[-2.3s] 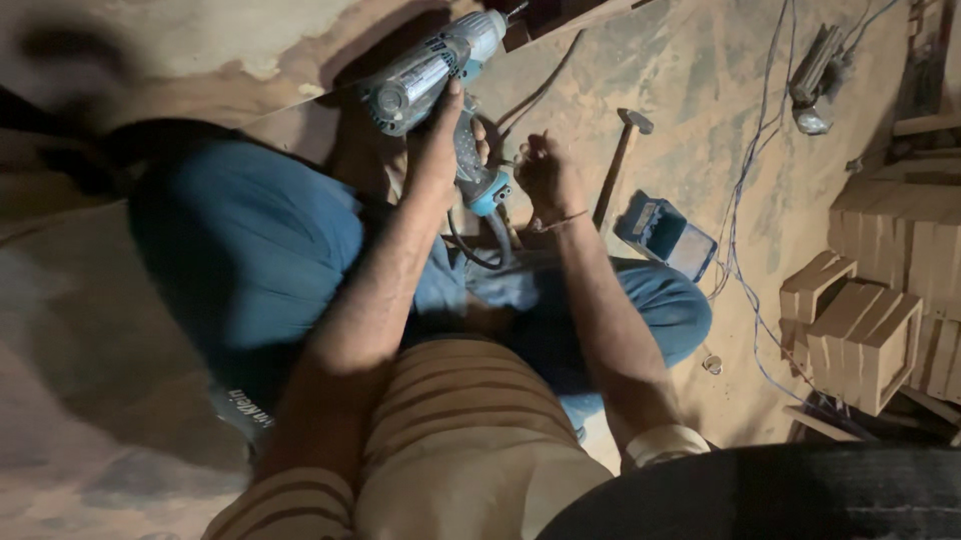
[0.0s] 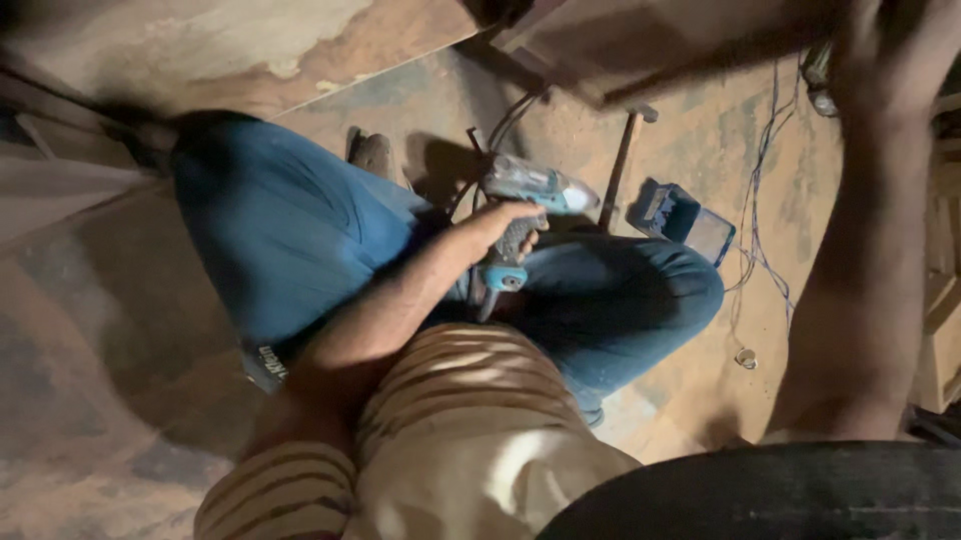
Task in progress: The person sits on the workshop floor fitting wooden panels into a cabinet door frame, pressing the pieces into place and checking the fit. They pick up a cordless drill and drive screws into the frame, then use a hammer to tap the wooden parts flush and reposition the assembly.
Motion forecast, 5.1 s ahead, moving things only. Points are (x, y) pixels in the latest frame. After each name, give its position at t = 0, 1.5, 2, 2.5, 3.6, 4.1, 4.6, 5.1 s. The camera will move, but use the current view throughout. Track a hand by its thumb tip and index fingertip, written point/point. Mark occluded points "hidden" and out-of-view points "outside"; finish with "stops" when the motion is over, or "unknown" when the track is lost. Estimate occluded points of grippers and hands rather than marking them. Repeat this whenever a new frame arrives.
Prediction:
teal and silver power drill: (526, 202) (490, 193) (489, 196) (496, 197) (506, 147) (526, 131) stops
wooden cabinet door with faceted panel: hidden hidden (400, 23) (393, 30) (311, 56) outside outside outside
left hand: (539, 208)/(540, 226) (498, 207)/(501, 217) (499, 214)/(501, 222) (512, 215)/(516, 224) (459, 154)/(436, 128) (342, 69)/(318, 52) stops

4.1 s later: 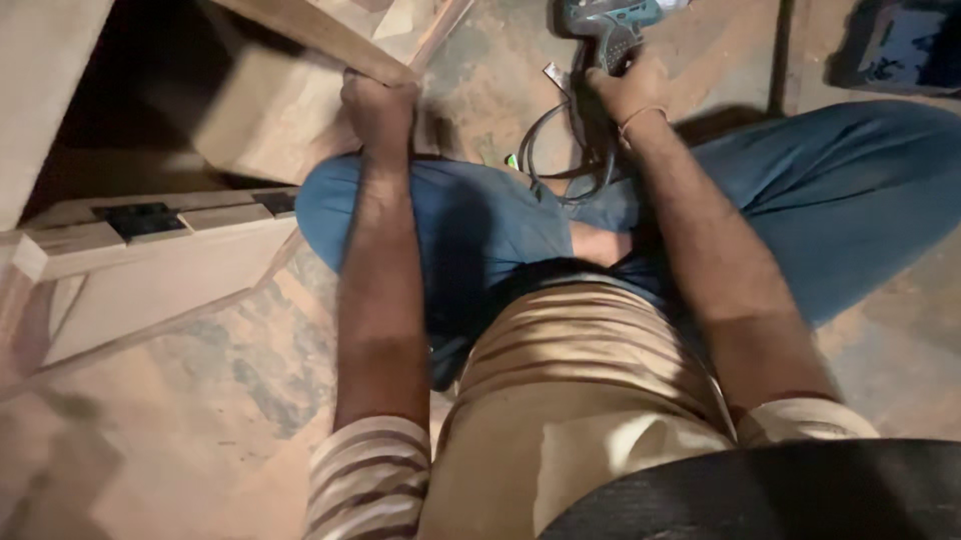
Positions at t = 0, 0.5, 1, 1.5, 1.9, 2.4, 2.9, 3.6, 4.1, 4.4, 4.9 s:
teal and silver power drill: (613, 21) (616, 21) (611, 15) outside outside outside outside (619, 7) (624, 5) outside outside
wooden cabinet door with faceted panel: (353, 23) (346, 9) outside outside outside outside outside outside outside outside outside
left hand: (399, 68)/(377, 65) (402, 66)/(382, 62) (400, 71)/(380, 64) (404, 70)/(381, 66) (406, 68)/(386, 61) (412, 70)/(393, 49) (409, 74)/(389, 56) (418, 82)/(400, 58) (412, 61)/(394, 43) (409, 57)/(391, 42) (414, 67)/(403, 56)
right hand: (581, 64)/(618, 42) (581, 70)/(623, 54) (584, 60)/(617, 33) (585, 50)/(626, 20) (581, 46)/(622, 20) (581, 45)/(623, 30) (583, 46)/(620, 29) (582, 48)/(622, 31) (582, 46)/(630, 20) (586, 30)/outside outside

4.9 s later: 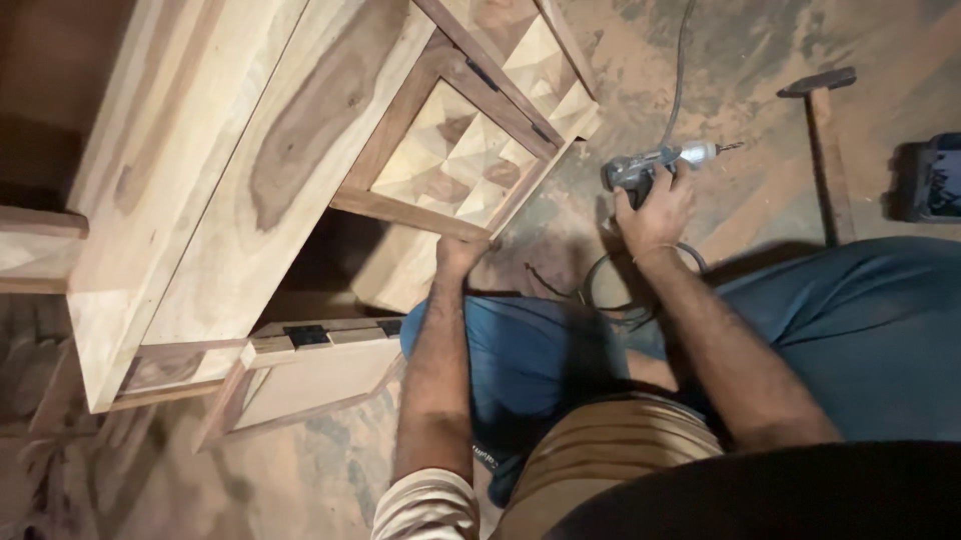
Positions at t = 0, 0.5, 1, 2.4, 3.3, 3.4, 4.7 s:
wooden cabinet door with faceted panel: (447, 153) (449, 147) (444, 166) (444, 212) (454, 152) (454, 150) (449, 179)

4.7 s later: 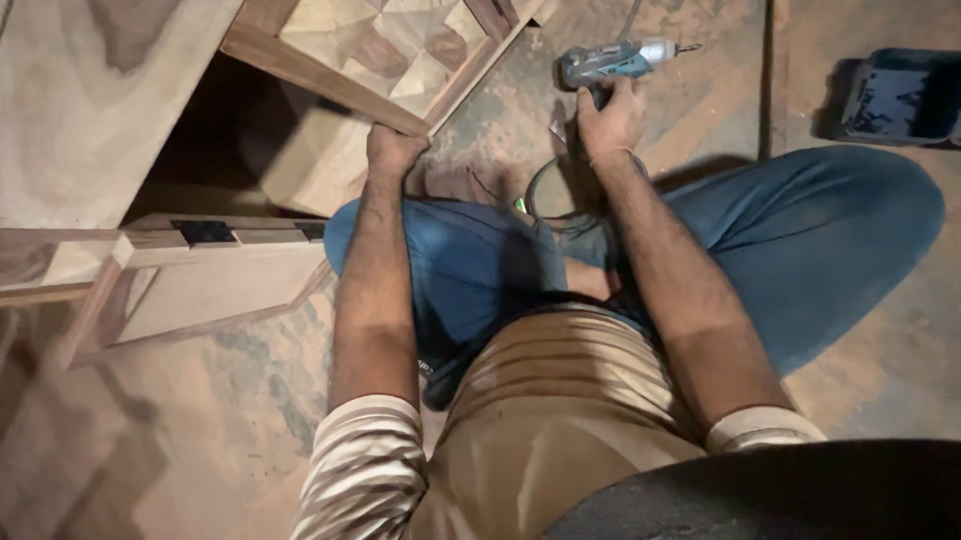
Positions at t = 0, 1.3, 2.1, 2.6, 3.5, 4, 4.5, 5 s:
teal and silver power drill: (607, 71) (600, 66) (576, 69) stops
wooden cabinet door with faceted panel: (375, 45) (375, 0) outside outside outside outside outside outside
left hand: (433, 129)/(422, 116) (410, 98)/(376, 87) (544, 145)/(496, 139) outside outside (663, 57)/(651, 46) (657, 50)/(643, 41) outside
right hand: (574, 69)/(603, 61) (566, 78)/(595, 66) (827, 24)/(858, 1) (876, 97)/(916, 105) (810, 99)/(842, 104) (799, 94)/(826, 100) (820, 65)/(838, 72) (805, 24)/(823, 28)

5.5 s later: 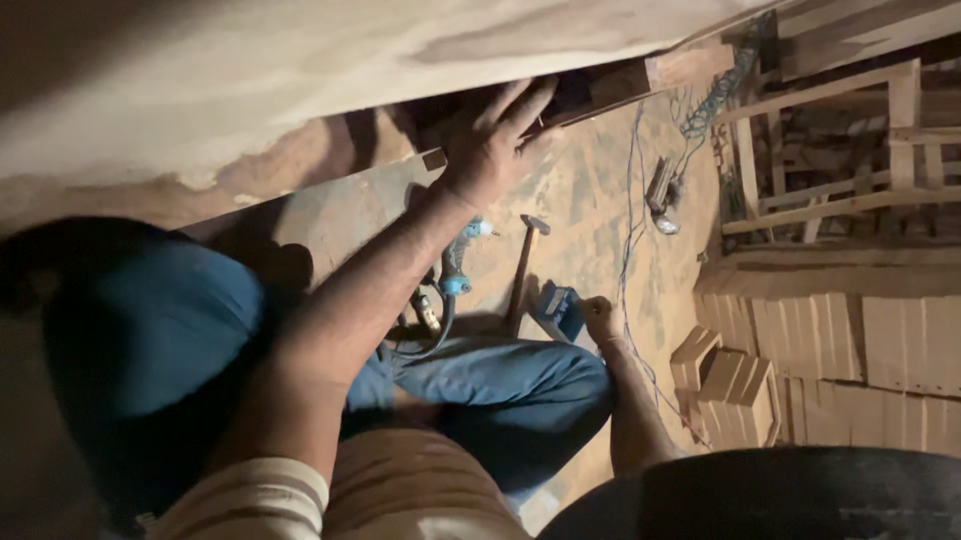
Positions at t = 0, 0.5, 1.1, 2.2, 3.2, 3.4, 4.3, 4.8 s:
teal and silver power drill: (463, 247) (463, 247) (463, 247) (398, 295) (383, 307) (380, 293) (359, 206) (355, 203)
wooden cabinet door with faceted panel: (578, 96) (475, 181) stops
small metal screw: hidden hidden (479, 265) hidden (398, 196) (403, 189) (408, 156) (410, 155)
left hand: (565, 134)/(559, 75) (516, 205)/(501, 178) (476, 266)/(472, 263) (415, 192)/(418, 183) (405, 181)/(408, 178) (411, 175)/(414, 179) (420, 143)/(411, 139) (414, 141)/(402, 132)
right hand: (574, 290)/(578, 295) (581, 278)/(579, 278) (477, 269)/(484, 264) (424, 360)/(438, 288) (418, 361)/(423, 298) (410, 353)/(416, 289) (344, 277)/(385, 219) (346, 281)/(386, 215)

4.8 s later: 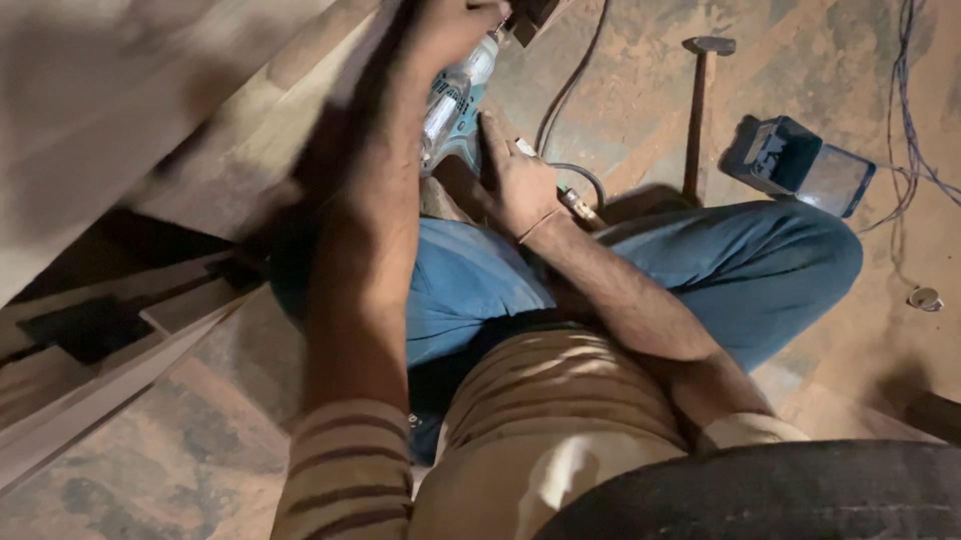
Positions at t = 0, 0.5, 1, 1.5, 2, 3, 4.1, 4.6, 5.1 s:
teal and silver power drill: (459, 108) (443, 111) (445, 96) (441, 96) (437, 85) (447, 87) (442, 88) (447, 85) (452, 85)
left hand: (504, 7)/(490, 2) (395, 81)/(401, 86) (379, 55)/(406, 66) (377, 55)/(409, 56) (352, 40)/(367, 58) (360, 47)/(383, 79) (367, 45)/(400, 61) (368, 39)/(397, 67) (371, 48)/(392, 68)
right hand: (478, 188)/(493, 109) (460, 178)/(470, 106) (454, 173)/(467, 100) (454, 171)/(487, 86) (447, 166)/(484, 84) (458, 168)/(484, 92) (460, 168)/(482, 82) (459, 168)/(463, 88) (462, 167)/(496, 92)

